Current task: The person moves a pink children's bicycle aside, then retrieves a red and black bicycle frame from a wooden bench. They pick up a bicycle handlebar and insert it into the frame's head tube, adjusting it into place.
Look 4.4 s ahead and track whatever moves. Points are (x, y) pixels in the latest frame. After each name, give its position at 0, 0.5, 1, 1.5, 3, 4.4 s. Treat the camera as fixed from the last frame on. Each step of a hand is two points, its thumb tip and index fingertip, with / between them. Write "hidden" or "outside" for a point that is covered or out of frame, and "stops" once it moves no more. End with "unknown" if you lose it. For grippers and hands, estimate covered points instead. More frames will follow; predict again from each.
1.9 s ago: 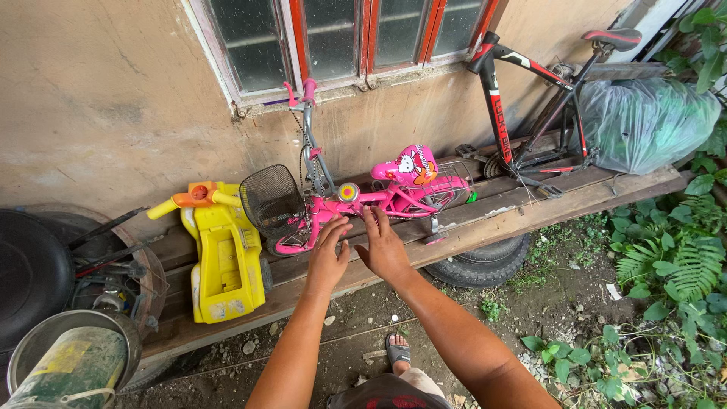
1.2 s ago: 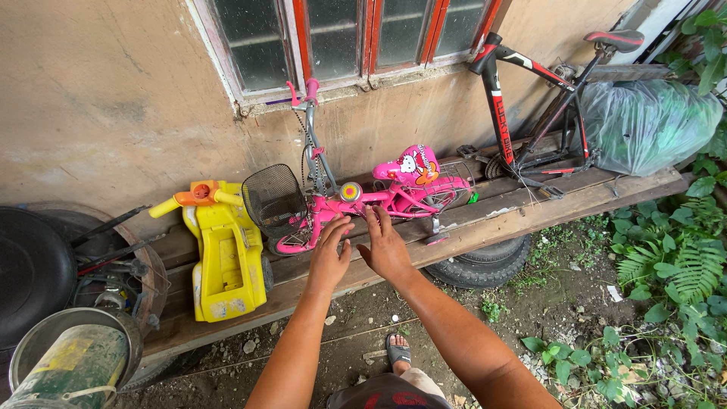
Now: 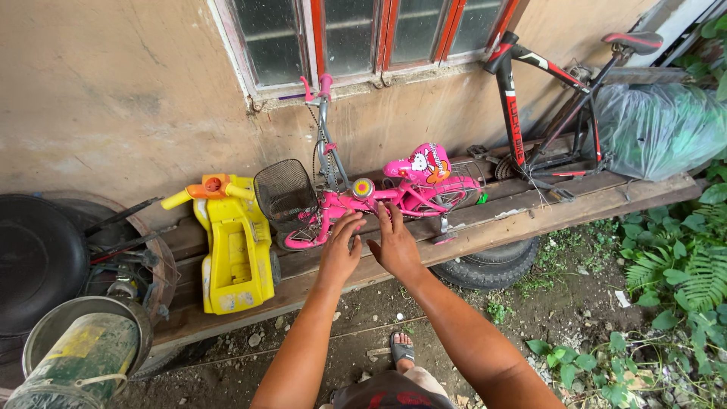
pink children's bicycle: (384, 193) (384, 193) (384, 193) (384, 193) (384, 193) (405, 216)
left hand: (358, 238)/(363, 222) (358, 240)/(363, 223) (357, 239)/(363, 222) (357, 240)/(363, 223) (361, 244)/(359, 232) (421, 280)/(418, 286)
right hand: (370, 244)/(384, 202) (371, 246)/(384, 205) (371, 245)/(382, 203) (371, 246)/(381, 204) (398, 227)/(393, 191) (436, 217)/(424, 204)

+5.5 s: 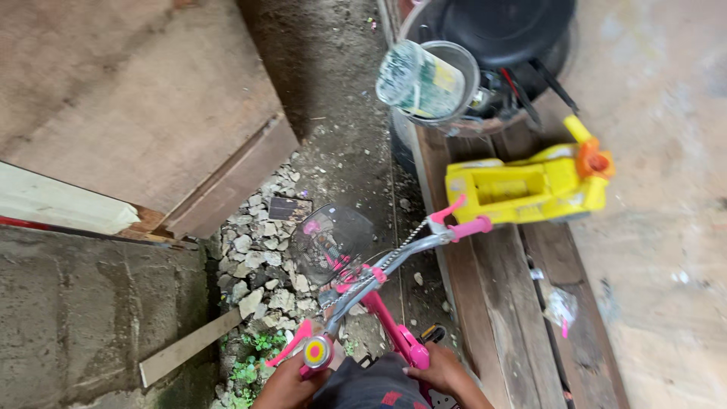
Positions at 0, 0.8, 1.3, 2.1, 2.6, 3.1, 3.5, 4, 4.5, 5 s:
pink children's bicycle: (386, 318) (307, 206) (290, 157) (296, 129) (265, 112) (227, 111) (207, 102) (209, 110) (213, 109) (219, 96)
left hand: (329, 376)/(329, 351) (265, 263)/(253, 253) (270, 216)/(262, 211) (265, 166)/(255, 163) (257, 155)/(244, 156) (252, 175)/(237, 179) (249, 159)/(240, 160) (248, 149)/(240, 154) (240, 128)/(232, 133) (233, 105)/(223, 112)
right hand: (407, 373)/(424, 355) (330, 230)/(331, 214) (313, 162)/(309, 155) (321, 136)/(318, 127) (293, 108)/(284, 100) (253, 96)/(237, 88) (229, 84)/(211, 77) (224, 86)/(209, 86) (233, 87)/(223, 90) (232, 80)/(227, 82)

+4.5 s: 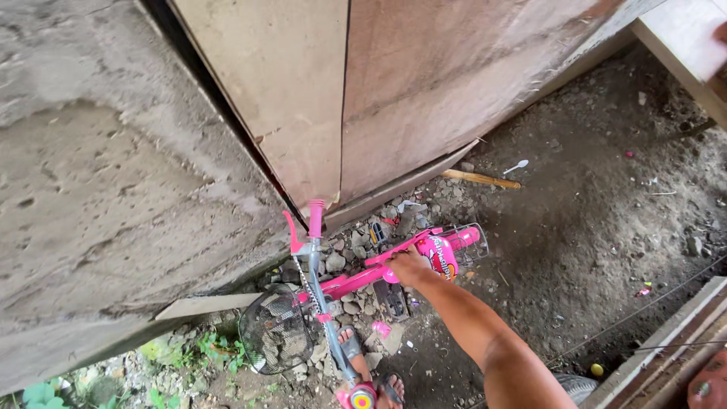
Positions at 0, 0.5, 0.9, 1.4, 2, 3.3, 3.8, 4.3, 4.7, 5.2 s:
pink children's bicycle: (361, 279) (377, 263) (384, 255) (373, 256) (373, 256) hidden hidden hidden hidden hidden
left hand: (386, 373)/(370, 362) (397, 343)/(377, 335) (407, 328)/(391, 322) (406, 329)/(396, 337) (460, 306)/(454, 310) outside outside unknown
right hand: (403, 274)/(387, 264) (405, 252)/(397, 245) (437, 283)/(424, 266) (488, 370)/(486, 340) (511, 402)/(520, 382) outside outside outside outside outside

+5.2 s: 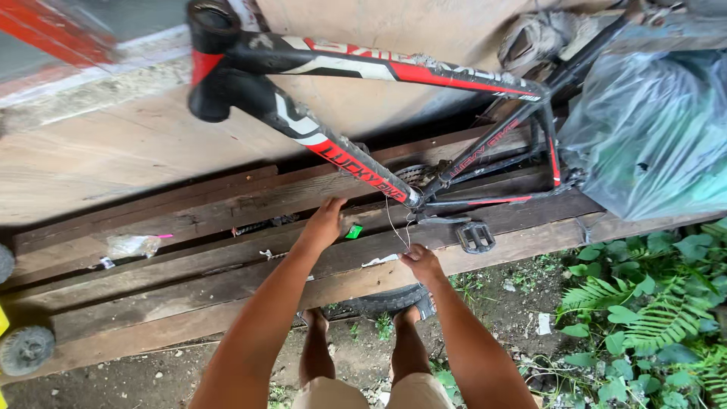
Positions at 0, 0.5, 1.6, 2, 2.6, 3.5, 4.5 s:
thin metal wire: (398, 231) (408, 242) (407, 232) (363, 238) (393, 241) (350, 254) (362, 266)
left hand: (342, 215)/(344, 199) (381, 182)/(378, 179) (381, 203)/(377, 209) (386, 231)/(390, 229) (367, 225)/(372, 231) (378, 232)/(385, 235) (390, 256)/(395, 246)
right hand: (396, 251)/(405, 246) (422, 263)/(422, 275) (419, 267)/(421, 279) (361, 270)/(365, 267) (416, 260)/(423, 275) (314, 302)/(323, 308) (358, 297)/(350, 316)

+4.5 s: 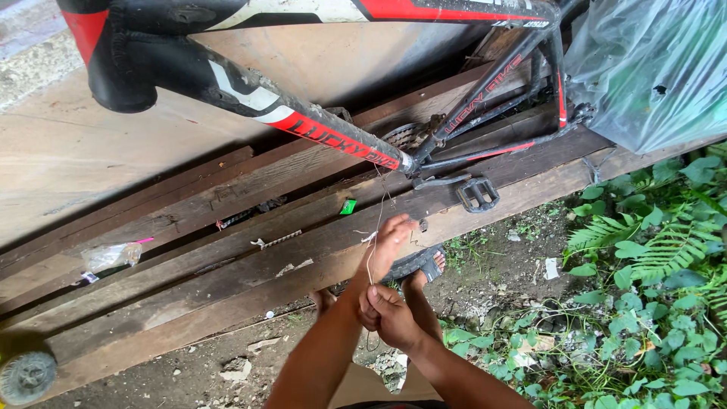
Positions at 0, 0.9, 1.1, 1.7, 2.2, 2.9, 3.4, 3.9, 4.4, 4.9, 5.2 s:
red and black bicycle frame: (420, 74) (420, 74) (420, 74) (420, 74) (420, 74) (420, 74) (434, 62) (423, 93) (395, 157) (377, 181) (363, 179)
thin metal wire: (373, 250) (384, 226) (359, 235) (345, 273) (424, 297) hidden hidden hidden hidden hidden hidden
left hand: (402, 233)/(405, 220) (365, 229)/(368, 239) (411, 229)/(415, 225) (338, 90)/(341, 105) (317, 113)/(340, 101) (347, 174)/(342, 160) outside (353, 89)/(312, 58) (287, 213)/(268, 184) (283, 234)/(267, 218) (232, 255)/(220, 237)
right hand: (376, 289)/(372, 312) (388, 290)/(396, 295) (353, 291)/(361, 295) (379, 338)/(395, 338) (467, 377)/(479, 379) (567, 354)/(575, 350) (584, 323)/(606, 322) (520, 318)/(529, 318) (541, 153)/(602, 110) (499, 133)/(502, 133) (516, 99)/(498, 94)

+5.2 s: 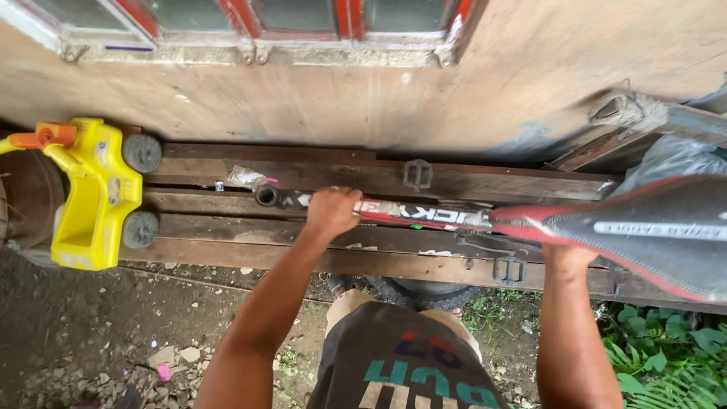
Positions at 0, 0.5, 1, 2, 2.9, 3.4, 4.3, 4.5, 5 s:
red and black bicycle frame: (443, 218) (354, 184) (335, 174) (326, 196) (308, 194) (284, 194) (284, 210) (262, 219) (222, 211)
left hand: (354, 216)/(354, 202) (246, 177)/(240, 165) (239, 163)/(240, 147) (229, 186)/(233, 172) (232, 203)/(230, 171) (208, 236)/(193, 213) outside/(219, 402) (195, 398)/(184, 390) outside
right hand: (588, 217)/(577, 209) (458, 143)/(452, 146) (407, 128)/(405, 133) (411, 193)/(413, 194) (373, 200)/(380, 192) (301, 187)/(298, 172) (250, 177)/(259, 170) (248, 201)/(261, 184) (170, 246)/(177, 231)

